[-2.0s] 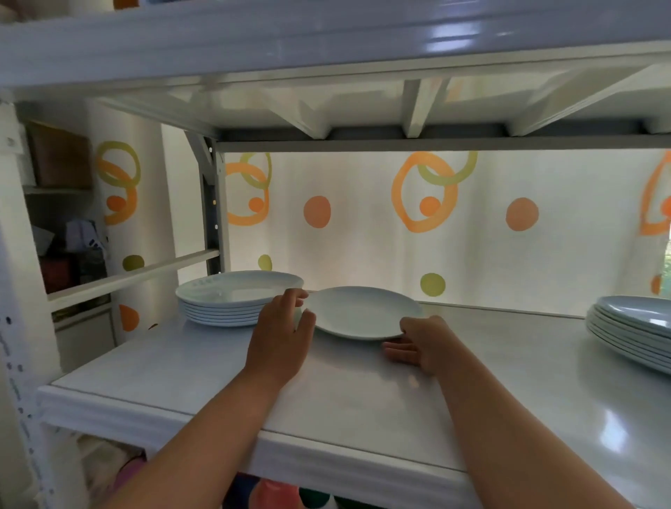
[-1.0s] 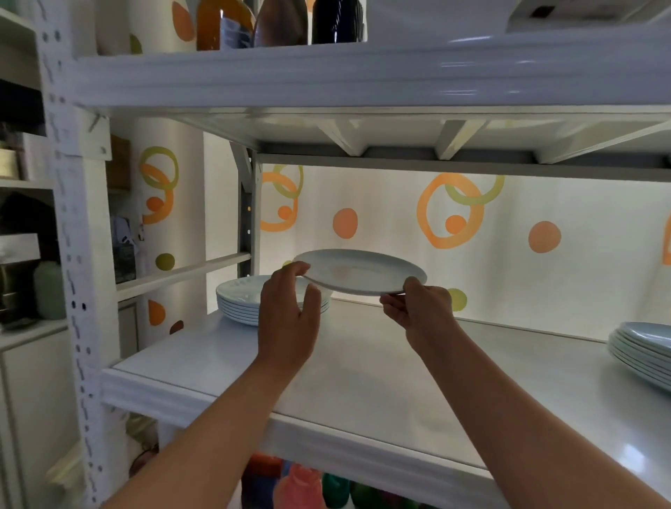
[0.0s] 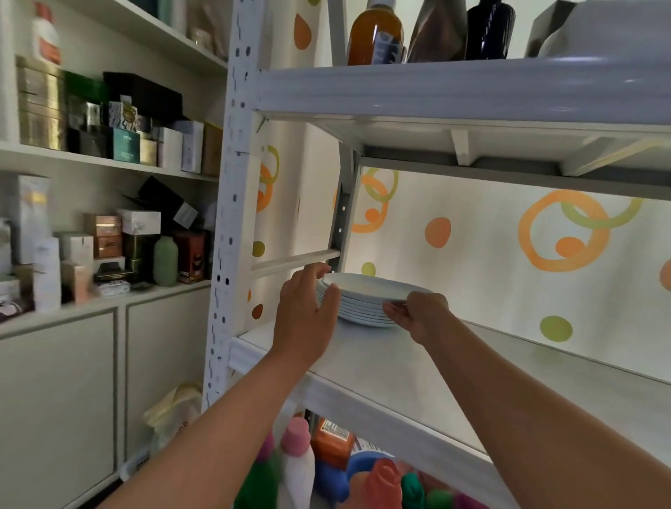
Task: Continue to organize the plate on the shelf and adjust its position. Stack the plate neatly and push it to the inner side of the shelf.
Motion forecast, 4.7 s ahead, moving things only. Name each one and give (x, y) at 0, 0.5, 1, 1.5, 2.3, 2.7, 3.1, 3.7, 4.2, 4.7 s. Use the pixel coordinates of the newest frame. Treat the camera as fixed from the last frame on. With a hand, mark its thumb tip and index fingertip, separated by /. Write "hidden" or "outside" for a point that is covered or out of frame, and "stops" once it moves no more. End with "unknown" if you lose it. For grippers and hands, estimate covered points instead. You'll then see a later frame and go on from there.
left hand: (334, 280)/(331, 267) (393, 285)/(393, 272) outside outside outside outside outside outside outside outside
right hand: (407, 307)/(406, 299) (433, 309)/(431, 313) outside outside outside outside outside outside outside outside

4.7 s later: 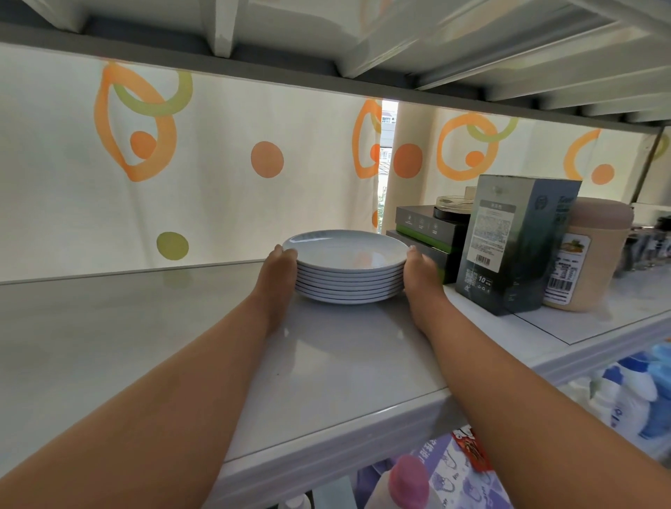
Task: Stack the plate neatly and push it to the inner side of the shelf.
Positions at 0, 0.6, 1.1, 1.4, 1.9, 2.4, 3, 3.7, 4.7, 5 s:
left hand: (292, 250)/(305, 256) (279, 240)/(285, 247) (160, 248)/(166, 254) outside outside outside outside outside outside outside
right hand: (414, 247)/(403, 252) (403, 248)/(401, 242) (314, 238)/(316, 237) (95, 271)/(103, 259) outside outside outside outside outside outside

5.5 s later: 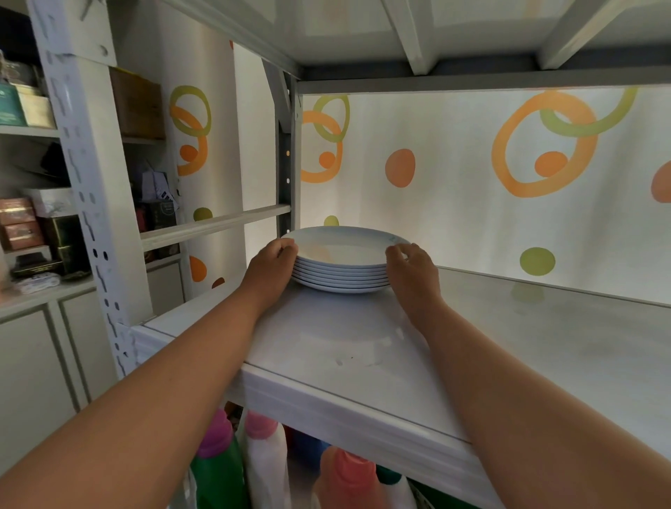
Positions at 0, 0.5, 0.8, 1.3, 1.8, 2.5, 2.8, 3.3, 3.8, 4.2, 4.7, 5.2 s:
pale blue plate: (345, 246) (346, 246) (345, 246) (365, 251) (449, 272) (523, 289) stops
stack of large pale blue plates: (344, 269) (345, 269) (344, 268) (364, 275) (447, 301) (516, 320) stops
left hand: (293, 241)/(296, 240) (281, 240)/(292, 256) (286, 245)/(296, 255) (305, 251)/(315, 258) (373, 273)/(375, 288) (475, 258)/(459, 235) outside outside outside outside outside outside
right hand: (389, 247)/(383, 256) (408, 259)/(402, 270) (406, 261)/(406, 269) (429, 260)/(419, 261) (529, 288)/(530, 297) outside/(636, 305) outside outside outside outside outside outside

